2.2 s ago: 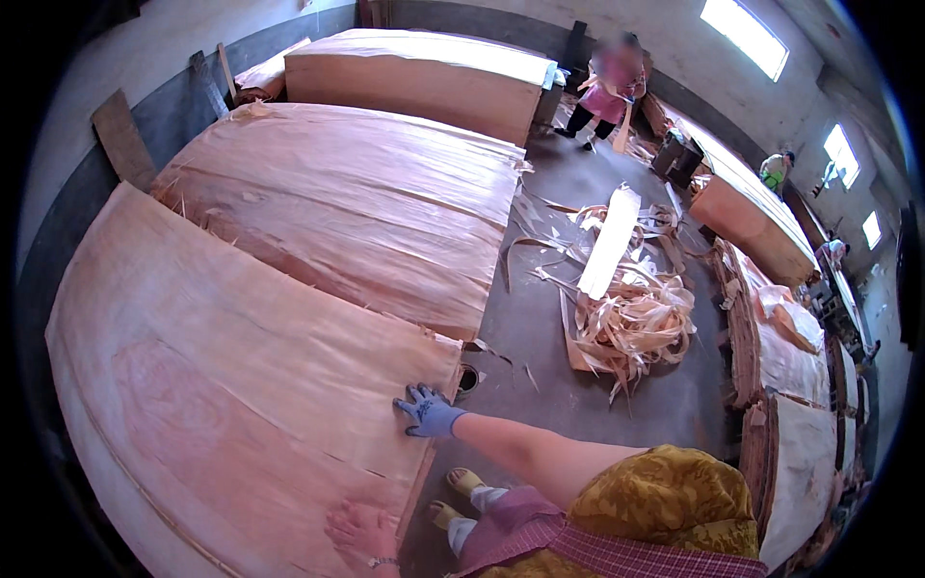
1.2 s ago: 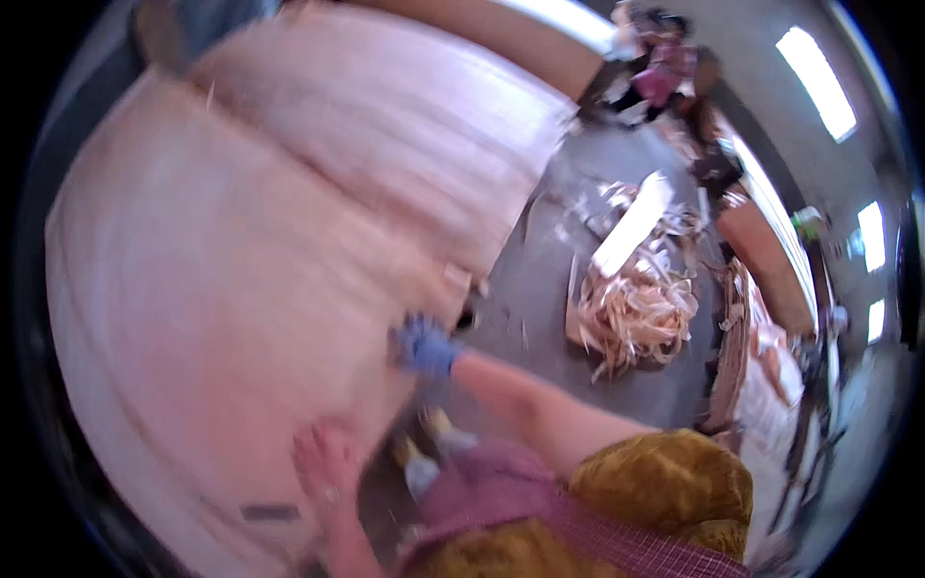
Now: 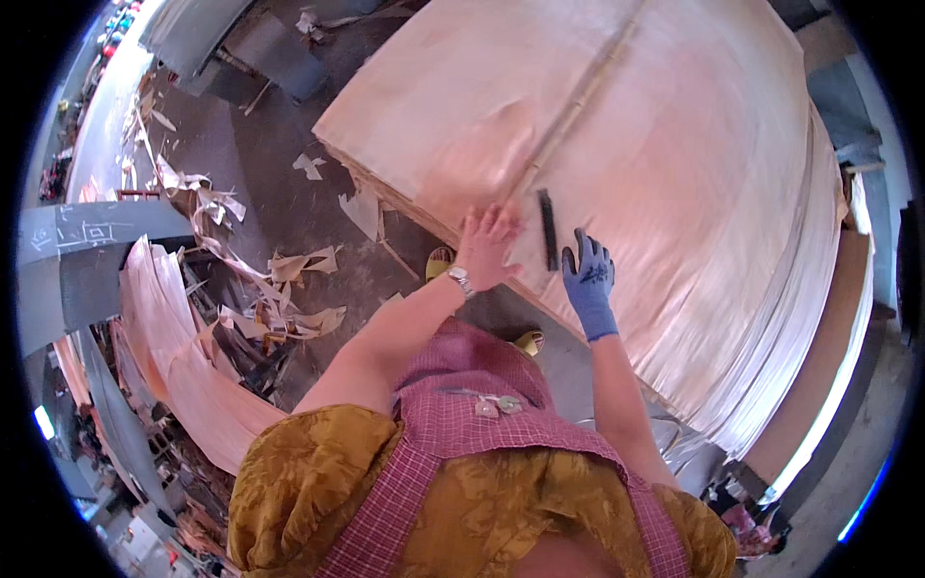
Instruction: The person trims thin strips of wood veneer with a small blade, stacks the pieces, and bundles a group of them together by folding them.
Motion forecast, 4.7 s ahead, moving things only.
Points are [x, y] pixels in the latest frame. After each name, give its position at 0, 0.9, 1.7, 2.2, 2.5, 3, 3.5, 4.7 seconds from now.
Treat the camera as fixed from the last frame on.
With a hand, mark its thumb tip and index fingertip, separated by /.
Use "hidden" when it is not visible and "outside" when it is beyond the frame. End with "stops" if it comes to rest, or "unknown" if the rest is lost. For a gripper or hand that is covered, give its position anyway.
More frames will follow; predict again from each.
long thin bamboo stick: [588, 87] [588, 87] [596, 73] [595, 74] [594, 75] [597, 74] [597, 73] [654, 47]
small black knife: [548, 230] [553, 227] [516, 204] [515, 206] [515, 206] [520, 211] [519, 208] [572, 247]
left hand: [522, 266]/[519, 225] [400, 192]/[398, 183] [404, 171]/[405, 179] [399, 175]/[401, 182] [378, 176]/[378, 169] [384, 151]/[386, 162] [389, 152]/[394, 156] [361, 206]/[360, 216]
right hand: [569, 254]/[582, 234] [555, 234]/[566, 228] [507, 196]/[523, 212] [509, 193]/[516, 205] [510, 193]/[518, 205] [516, 193]/[521, 205] [516, 194]/[521, 207] [577, 224]/[572, 231]

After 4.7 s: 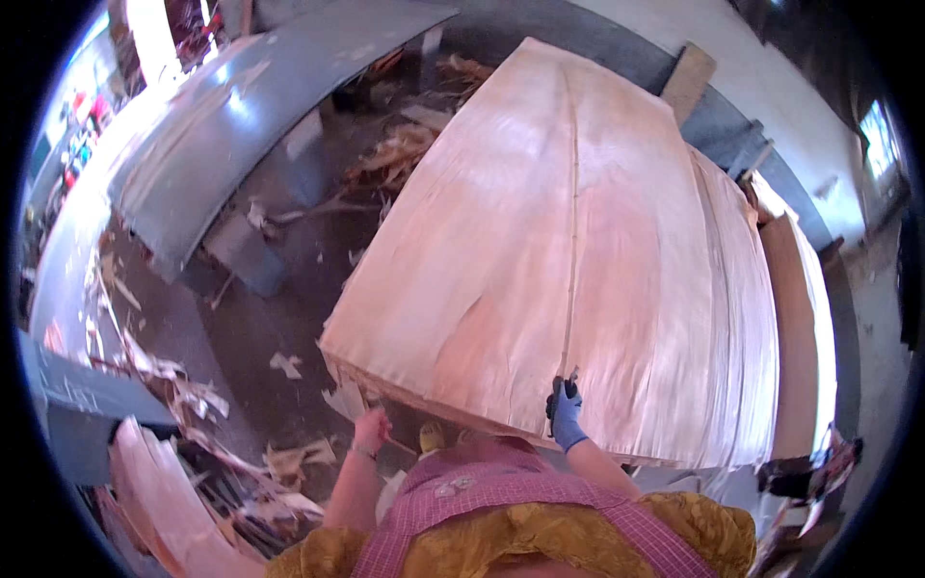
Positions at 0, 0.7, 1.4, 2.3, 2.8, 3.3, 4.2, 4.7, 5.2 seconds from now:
long thin bamboo stick: [575, 217] [643, 216] [500, 156] [245, 128] [195, 112] [146, 117] [128, 142] [133, 142] [136, 141]
small black knife: [559, 394] [601, 356] [464, 290] [204, 217] [153, 187] [118, 156] [120, 178] [131, 191] [133, 188]
large wood veneer sheet with a hole: hidden hidden hidden [168, 124] [168, 124] [168, 124] [168, 124] [151, 153] [153, 152]
left hand: [377, 405]/[378, 413] [366, 378]/[366, 383] [260, 397]/[261, 398] [144, 218]/[140, 211] [115, 248]/[116, 246] [91, 229]/[90, 235] [108, 176]/[107, 182] [105, 189]/[103, 193] [108, 188]/[106, 191]
right hand: [556, 377]/[553, 383] [608, 335]/[601, 344] [468, 265]/[458, 275] [205, 200]/[204, 210] [154, 177]/[155, 185] [118, 149]/[119, 155] [118, 177]/[119, 182] [130, 190]/[132, 191] [133, 187]/[134, 186]

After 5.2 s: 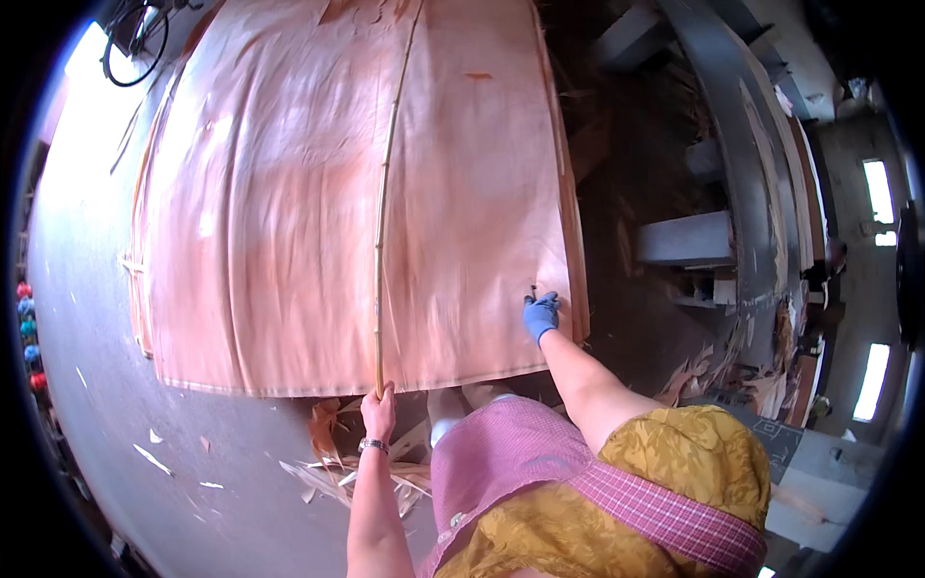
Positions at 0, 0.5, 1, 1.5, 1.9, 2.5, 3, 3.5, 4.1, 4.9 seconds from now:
long thin bamboo stick: [384, 181] [379, 158] hidden hidden hidden hidden hidden hidden hidden hidden
small black knife: [532, 296] [468, 298] [270, 306] [482, 378] [660, 334] [781, 297] [804, 262] [791, 250] [785, 267] [784, 266]
large wood veneer sheet with a hole: [361, 181] [341, 162] [303, 141] [313, 136] [417, 122] [623, 126] [695, 111] [706, 125] [716, 144] [722, 146]
left hand: [390, 385]/[394, 399] [375, 378]/[368, 386] [387, 381]/[369, 373] [454, 417]/[460, 420] [410, 443]/[436, 434] [680, 352]/[683, 357] [716, 249]/[714, 256] [744, 249]/[741, 253] [744, 272]/[741, 274] [758, 269]/[756, 273]
right hand: [528, 295]/[555, 289] [461, 303]/[476, 277] [270, 325]/[266, 278] [469, 375]/[472, 370] [644, 338]/[638, 336] [778, 296]/[772, 285] [801, 259]/[798, 255] [790, 243]/[785, 240] [784, 260]/[779, 264] [783, 262]/[781, 262]

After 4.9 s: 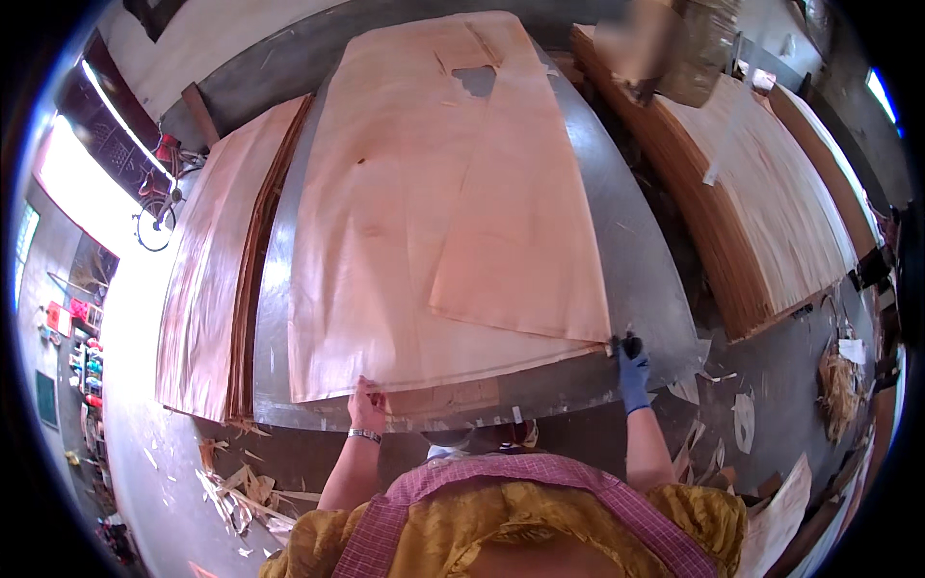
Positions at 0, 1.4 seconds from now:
small black knife: [630, 347] [675, 412]
large wood veneer sheet with a hole: [434, 210] [462, 202]
right hand: [615, 341]/[620, 341] [663, 407]/[672, 407]

